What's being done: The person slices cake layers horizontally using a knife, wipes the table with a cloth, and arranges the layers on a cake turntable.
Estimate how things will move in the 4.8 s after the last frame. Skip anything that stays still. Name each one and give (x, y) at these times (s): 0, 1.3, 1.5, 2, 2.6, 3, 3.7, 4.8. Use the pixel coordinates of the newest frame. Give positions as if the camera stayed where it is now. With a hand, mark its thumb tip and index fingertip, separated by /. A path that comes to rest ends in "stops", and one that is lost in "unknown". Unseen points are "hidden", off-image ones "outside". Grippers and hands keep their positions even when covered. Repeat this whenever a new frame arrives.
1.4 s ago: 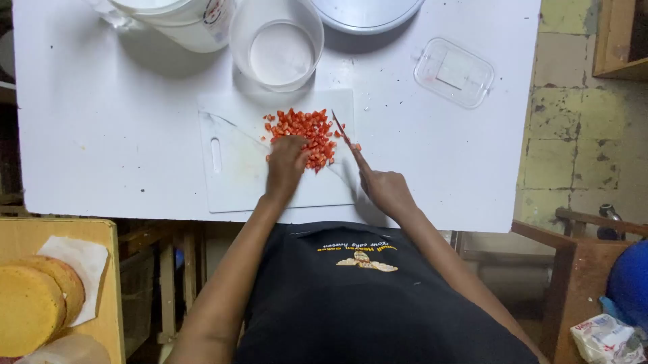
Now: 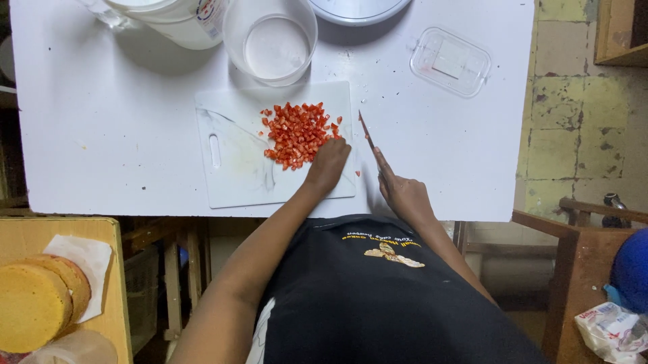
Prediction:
white cutting board: (275, 146) (275, 146) (283, 142) (265, 151) (177, 167) (135, 139) (91, 135) (91, 135)
pile of chopped strawberries: (298, 133) (298, 133) (298, 133) (291, 139) (195, 146) (149, 126) (114, 123) (114, 123)
small knife with grey handle: (373, 145) (314, 151) (316, 146) (297, 150) (216, 154) (173, 134) (189, 124) (189, 124)
clear round plastic tub: (271, 38) (271, 38) (271, 38) (271, 38) (271, 38) (271, 38) (274, 38) (341, 146)
white plastic bucket: (172, 17) (172, 17) (172, 17) (172, 17) (172, 17) (172, 17) (172, 17) (218, 48)
left hand: (343, 154)/(345, 156) (246, 152)/(255, 138) (220, 163)/(200, 152) (207, 165)/(188, 160) (118, 196)/(101, 192) (55, 163)/(36, 155) (71, 75)/(64, 68) (205, 102)/(206, 93)
right hand: (383, 180)/(376, 150) (340, 176)/(319, 157) (336, 174)/(319, 154) (313, 183)/(299, 164) (228, 179)/(214, 155) (184, 156)/(173, 133) (271, 65)/(288, 85) (343, 173)/(354, 173)

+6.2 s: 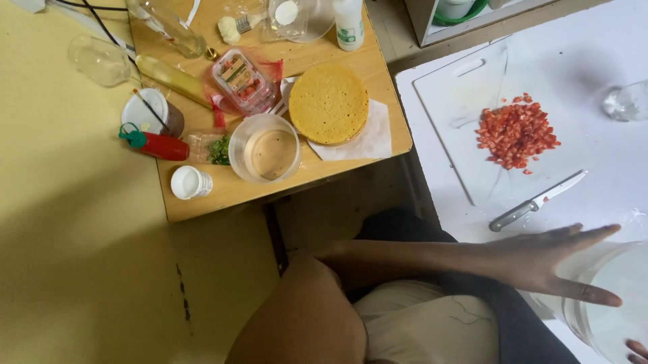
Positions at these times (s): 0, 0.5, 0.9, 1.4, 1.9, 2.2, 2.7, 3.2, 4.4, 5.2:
clear round plastic tub: hidden (386, 150) (226, 146) (198, 140) (192, 170) (236, 222) (260, 210) (264, 208) (251, 165) (250, 155)
clear plastic tub with brownish liquid: (264, 149) (264, 149) (264, 149) (264, 149) (264, 149) (262, 144) (263, 157) (253, 198) (251, 162) (249, 151)
left hand: (607, 302)/(616, 226) (347, 173)/(333, 144) (217, 166)/(177, 144) (228, 162)/(171, 141) (199, 196)/(163, 212) (240, 248)/(219, 262) (257, 232)/(239, 243) (254, 228)/(245, 228) (242, 189)/(249, 184) (361, 180)/(368, 176)

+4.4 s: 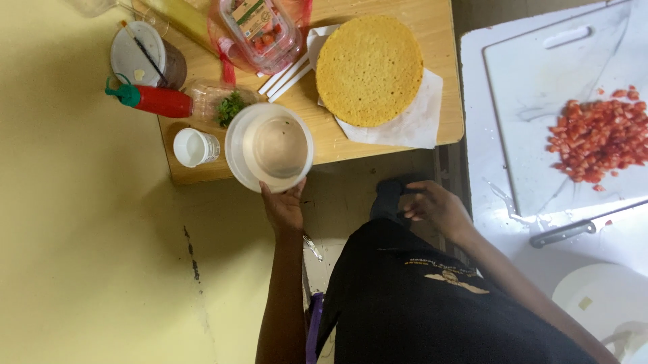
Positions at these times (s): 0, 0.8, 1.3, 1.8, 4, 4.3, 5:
clear round plastic tub: (269, 152) (267, 135) stops
clear plastic tub with brownish liquid: (269, 146) (267, 130) stops
white plastic bucket: (605, 311) (605, 311) outside outside hidden hidden hidden
left hand: (258, 180)/(265, 169) (398, 188)/(406, 179) (612, 349)/(575, 343) (638, 307)/(593, 284) unknown
right hand: (419, 198)/(406, 189) (623, 311)/outside unknown

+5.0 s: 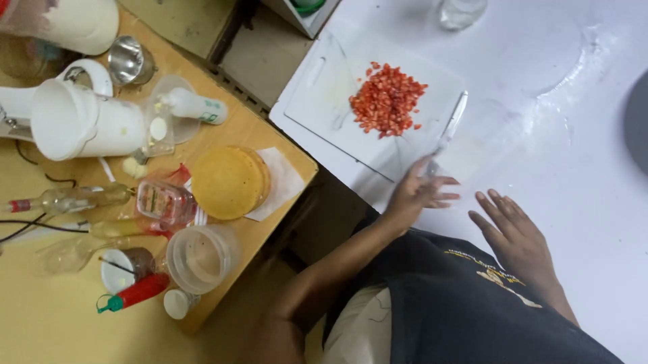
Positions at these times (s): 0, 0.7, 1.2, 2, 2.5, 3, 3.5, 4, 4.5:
clear rectangular plastic lid: (476, 144) (147, 161) hidden hidden hidden hidden hidden hidden hidden
left hand: (440, 182)/(435, 154) (168, 216)/(157, 183) unknown
right hand: (485, 227)/(471, 211) (453, 201)/(447, 179) (491, 295)/(503, 281) outside outside outside outside outside outside

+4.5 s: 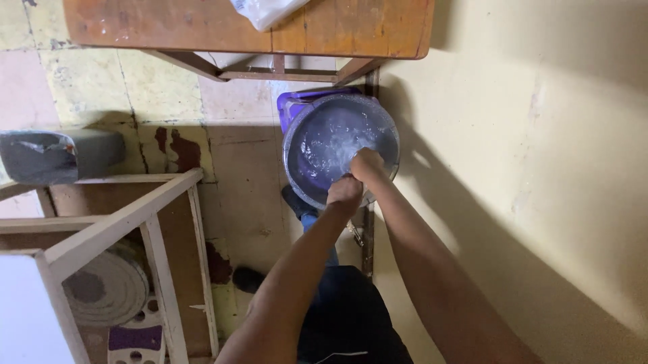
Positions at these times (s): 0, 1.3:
white cloth: (353, 176) outside
left hand: (356, 192)/(350, 183) outside
right hand: (357, 161)/(357, 166) outside

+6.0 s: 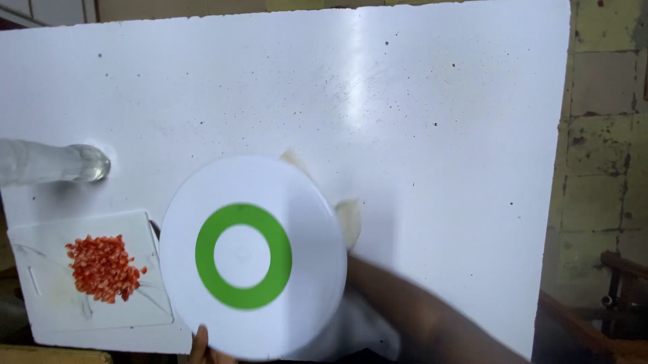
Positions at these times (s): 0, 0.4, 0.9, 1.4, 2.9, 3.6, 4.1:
small knife with grey handle: (156, 231) (156, 231) (156, 231) (156, 231) (156, 231) (156, 231) (108, 288)
white cloth: (342, 214) (451, 313) (370, 278) (363, 287) (410, 189) (258, 89) (238, 186)
white cake turntable with green ring: hidden (287, 228) (370, 230) (343, 257) (386, 275) (367, 260) (367, 260)
right hand: (333, 261)/(318, 248) (434, 318)/(414, 308) (315, 352)/(284, 318) outside/(331, 347) (428, 162)/(456, 117) (215, 78)/(198, 56) (216, 190)/(203, 168)

